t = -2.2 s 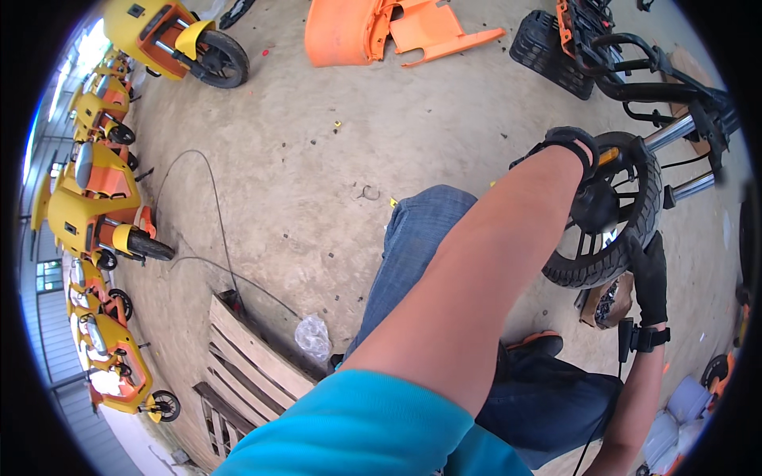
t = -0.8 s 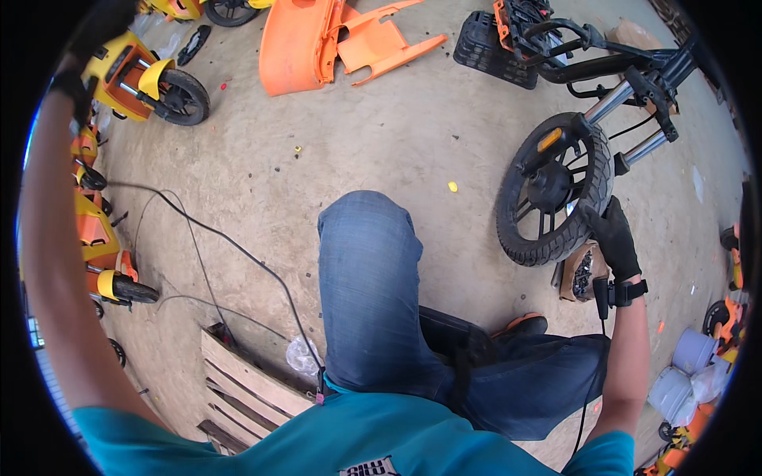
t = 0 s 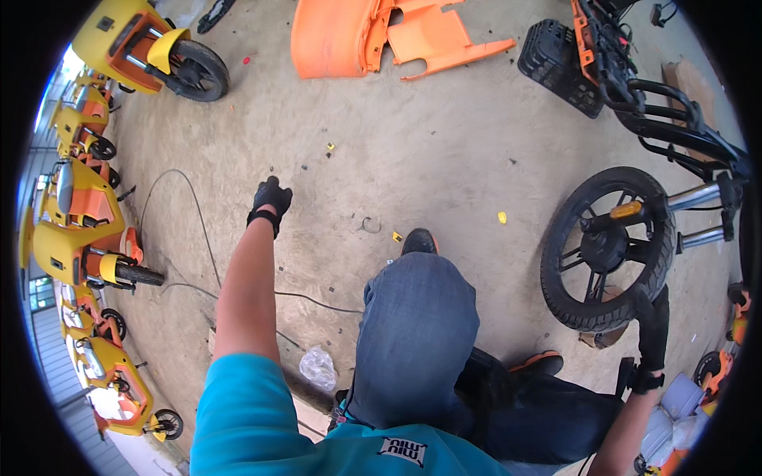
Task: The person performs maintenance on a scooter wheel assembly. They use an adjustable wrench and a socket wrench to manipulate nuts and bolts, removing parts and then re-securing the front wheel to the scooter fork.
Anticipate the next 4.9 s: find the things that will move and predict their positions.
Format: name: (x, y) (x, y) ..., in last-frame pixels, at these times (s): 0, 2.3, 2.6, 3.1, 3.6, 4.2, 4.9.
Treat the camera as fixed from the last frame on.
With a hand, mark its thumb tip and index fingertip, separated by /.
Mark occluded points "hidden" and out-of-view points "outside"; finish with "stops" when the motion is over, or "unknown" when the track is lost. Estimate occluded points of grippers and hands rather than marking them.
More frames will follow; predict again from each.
right hand: (644, 292)/(647, 275) (634, 304)/(638, 285) (642, 314)/(651, 296) (656, 328)/(660, 311) (640, 323)/(645, 299) (636, 324)/(646, 303) (644, 323)/(637, 314)

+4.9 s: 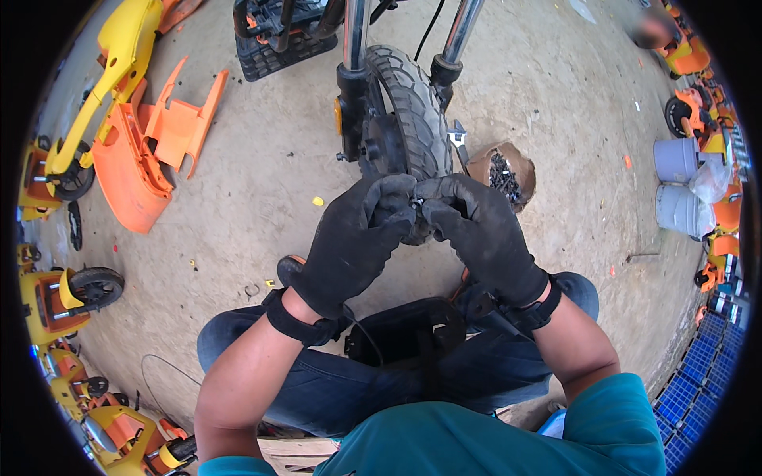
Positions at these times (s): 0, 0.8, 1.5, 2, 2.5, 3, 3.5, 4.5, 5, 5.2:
left hand: (407, 223)/(413, 185) (410, 226)/(415, 193) (409, 226)/(415, 195) (418, 227)/(421, 195) (399, 253)/(406, 242) (393, 274)/(392, 267) (381, 281)/(382, 278) (375, 261)/(370, 253) (360, 220)/(351, 216) (327, 145)/(322, 164)
right hand: (435, 210)/(433, 202) (435, 211)/(434, 207) (434, 220)/(434, 210) (433, 227)/(435, 205) (424, 263)/(422, 234) (423, 269)/(423, 244) (423, 280)/(421, 253) (428, 284)/(426, 258) (434, 281)/(431, 255) (474, 212)/(478, 196)

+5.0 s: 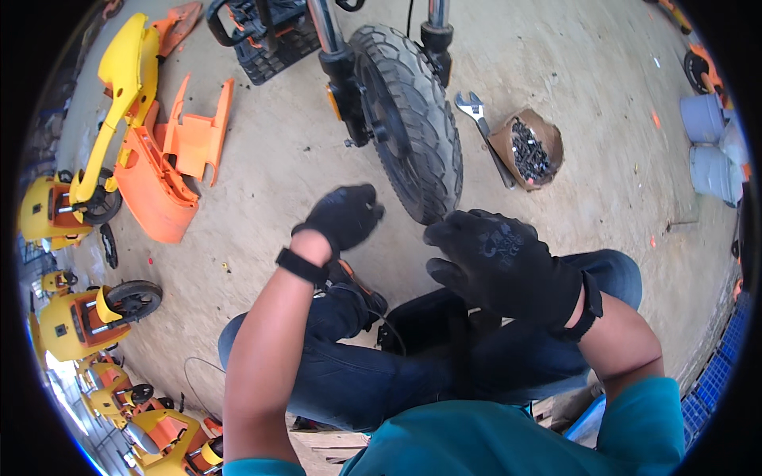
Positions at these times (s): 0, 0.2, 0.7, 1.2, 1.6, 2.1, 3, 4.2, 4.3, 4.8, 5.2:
left hand: (373, 205)/(364, 202) (332, 134)/(331, 153) (336, 128)/(343, 152) (340, 129)/(343, 152) (337, 131)/(339, 151) (340, 131)/(340, 151) (339, 125)/(349, 143) (334, 131)/(340, 155) (334, 130)/(338, 154) (332, 131)/(335, 152) (330, 134)/(334, 147)
right hand: (446, 263)/(441, 235) (484, 181)/(487, 163) (479, 215)/(484, 194) (464, 269)/(463, 252) (474, 291)/(464, 265) (473, 295)/(460, 268) (457, 290)/(451, 268) (445, 295)/(441, 285) (443, 296)/(442, 289) (440, 305)/(441, 296) (440, 302)/(438, 289)

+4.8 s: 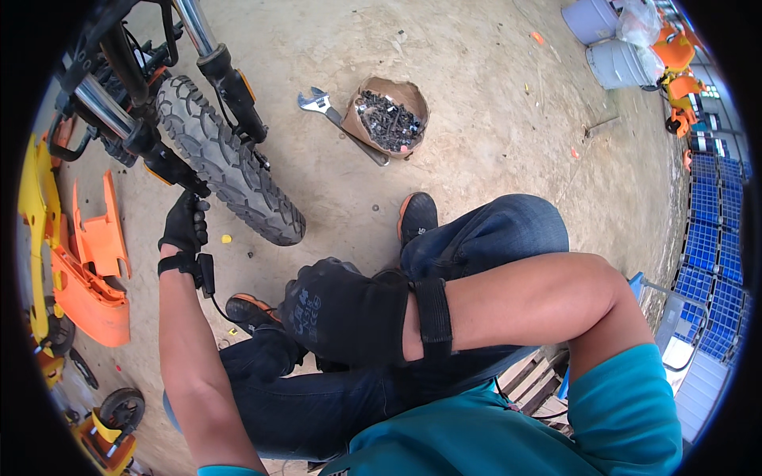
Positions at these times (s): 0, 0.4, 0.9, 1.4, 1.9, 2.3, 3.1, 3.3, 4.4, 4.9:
left hand: (191, 187)/(200, 205) (191, 189)/(199, 200) (192, 189)/(202, 201) (193, 189)/(204, 201) (194, 186)/(208, 200) stops
right hand: (306, 327)/(305, 317) (304, 324)/(295, 312) (303, 329)/(301, 321) (307, 327)/(304, 319) (317, 321)/(297, 306) (316, 319)/(303, 307) (316, 319)/(299, 305) (312, 318)/(297, 305) (318, 312)/(307, 303) (318, 311)/(305, 298)

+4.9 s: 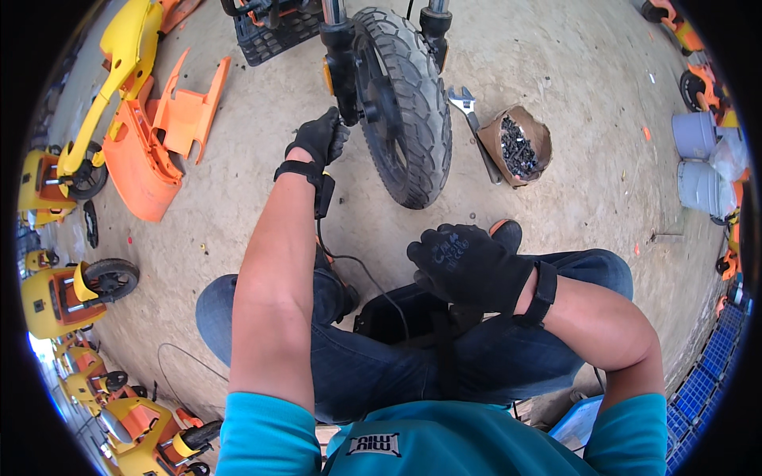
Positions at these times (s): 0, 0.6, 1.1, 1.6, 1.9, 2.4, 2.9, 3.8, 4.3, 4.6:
left hand: (336, 109)/(345, 127) (326, 115)/(334, 125) (326, 112)/(333, 123) (318, 87)/(318, 100) (367, 113)/(368, 111) (434, 168)/(425, 143) (430, 158)/(409, 135) (405, 157)/(401, 137) (419, 151)/(411, 140) (420, 156)/(410, 149)
right hand: (427, 274)/(421, 257) (414, 280)/(414, 272) (421, 277)/(421, 272) (424, 284)/(425, 278) (423, 281)/(422, 272) (433, 271)/(426, 249) (575, 88)/(569, 94) (532, 130)/(529, 123) (557, 174)/(553, 175) (587, 139)/(580, 136)

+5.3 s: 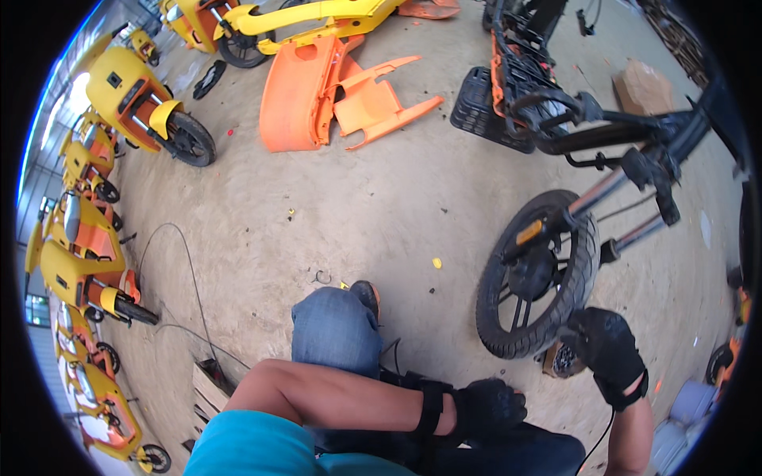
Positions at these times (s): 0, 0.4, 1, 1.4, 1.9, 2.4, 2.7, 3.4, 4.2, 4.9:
left hand: (511, 416)/(529, 404) (558, 358)/(557, 349) (183, 397)/(194, 373) outside (289, 119)/(288, 131) (403, 309)/(388, 296) (683, 345)/(670, 352) (723, 235)/(716, 237) (727, 279)/(723, 281) (743, 258)/(742, 265)
right hand: (570, 338)/(581, 329) (570, 334)/(570, 324) (684, 421)/(677, 427) unknown

